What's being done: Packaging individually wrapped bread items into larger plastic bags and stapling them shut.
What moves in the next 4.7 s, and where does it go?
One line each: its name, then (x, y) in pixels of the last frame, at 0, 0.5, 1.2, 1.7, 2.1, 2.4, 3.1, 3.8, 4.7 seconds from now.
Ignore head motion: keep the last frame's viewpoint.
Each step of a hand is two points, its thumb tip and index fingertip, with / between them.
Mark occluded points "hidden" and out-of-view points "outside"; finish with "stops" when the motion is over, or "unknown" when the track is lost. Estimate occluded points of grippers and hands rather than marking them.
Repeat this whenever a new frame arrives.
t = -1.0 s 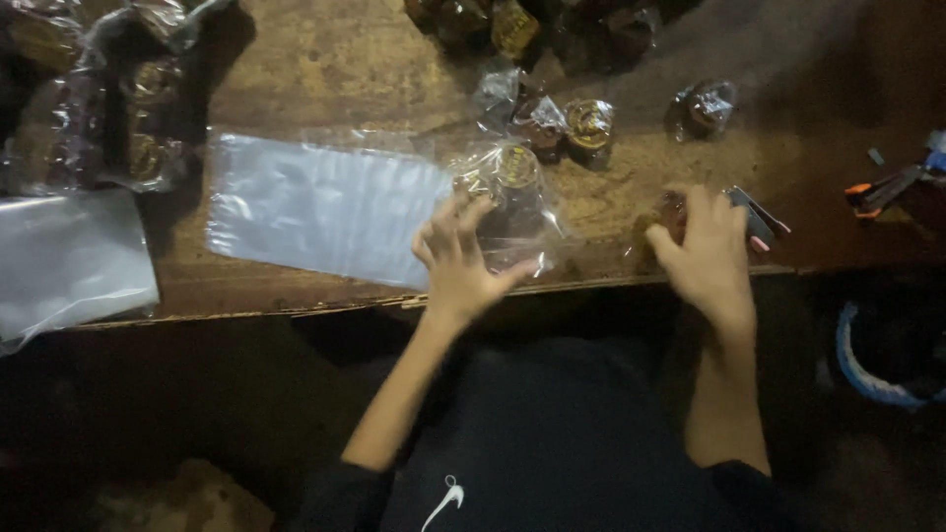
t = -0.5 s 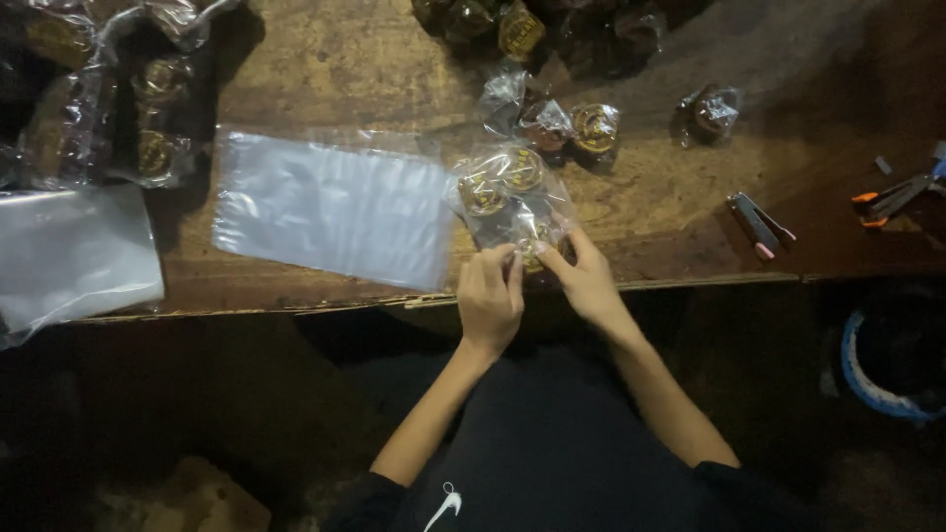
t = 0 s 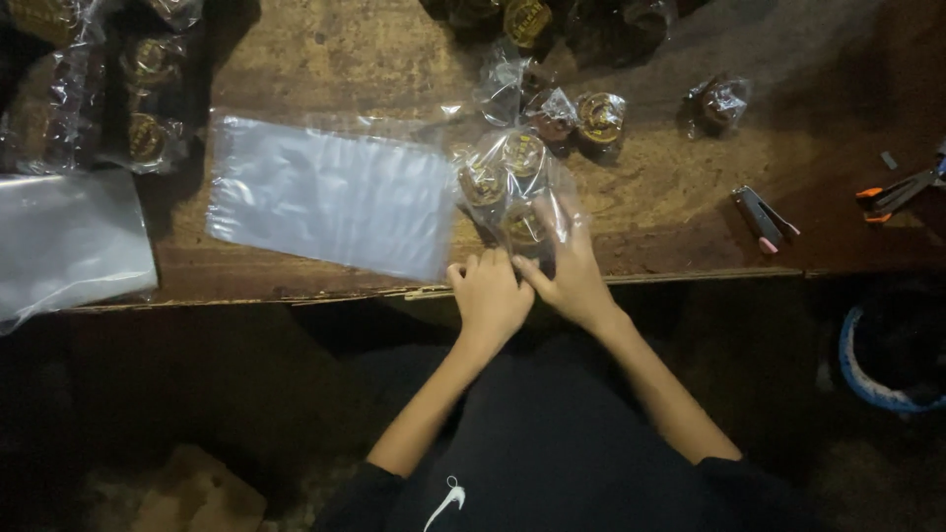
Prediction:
clear plastic bag with wrapped breads: (514, 204) (520, 198) (525, 219) (526, 186) (521, 192) (517, 192) (507, 188) (502, 176) (512, 180)
wrapped bread with gold label: (531, 225) (539, 215) (514, 206) (507, 171) (505, 165) (508, 165) (494, 154) stops
wrapped bread with gold label: (599, 123) (599, 123) (599, 123) (599, 123) (599, 123) (599, 123) (535, 124) (667, 190) (662, 190)
left hand: (524, 274)/(508, 268) (524, 263)/(513, 268) (566, 300)/(552, 299) (499, 142)/(488, 105) (522, 194)/(510, 147) (521, 213)/(515, 146) (550, 246)/(532, 220) (567, 249)/(529, 235) (568, 267)/(563, 258)
right hand: (514, 251)/(545, 187) (519, 245)/(512, 199) (523, 243)/(528, 170) (510, 228)/(527, 147) (516, 201)/(527, 142) (595, 159)/(599, 137) (513, 136)/(538, 99) (699, 163)/(767, 151) (660, 186)/(706, 165)

